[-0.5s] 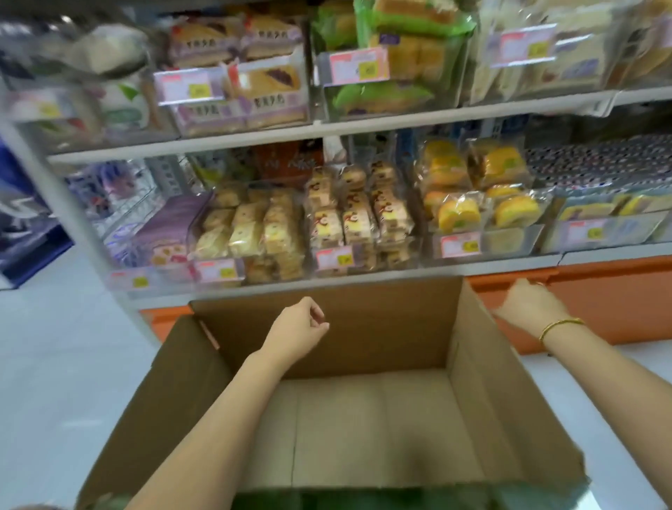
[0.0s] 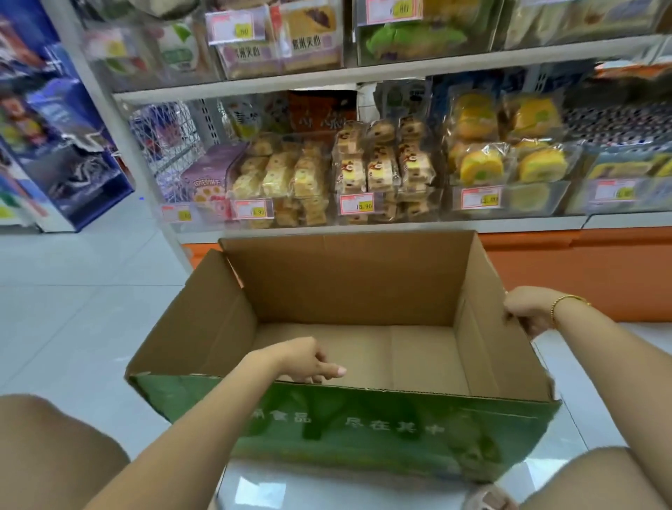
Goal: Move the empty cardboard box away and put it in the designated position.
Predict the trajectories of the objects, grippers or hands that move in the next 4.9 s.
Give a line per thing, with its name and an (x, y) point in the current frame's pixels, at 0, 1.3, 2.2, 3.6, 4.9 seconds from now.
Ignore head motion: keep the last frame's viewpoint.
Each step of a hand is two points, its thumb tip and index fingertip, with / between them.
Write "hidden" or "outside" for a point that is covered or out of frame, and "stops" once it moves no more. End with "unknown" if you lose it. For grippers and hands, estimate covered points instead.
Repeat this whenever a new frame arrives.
open green cardboard box: (352, 358) (82, 345) (69, 289) outside (3, 52)
left hand: (349, 370)/(326, 381) (39, 371)/(38, 375) (0, 379)/(9, 362) outside outside
right hand: (516, 318)/(506, 323) (177, 316)/(191, 326) (199, 265)/(211, 257) outside (58, 47)/(58, 55)

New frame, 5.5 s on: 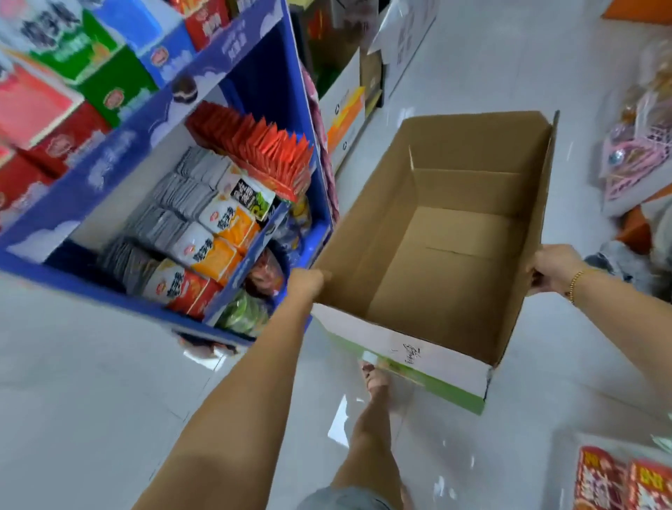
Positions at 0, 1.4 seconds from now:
open green cardboard box: (441, 258) (382, 136)
left hand: (327, 275)/(317, 274) (357, 156)/(355, 148)
right hand: (532, 276)/(527, 265) (420, 151)/(420, 148)

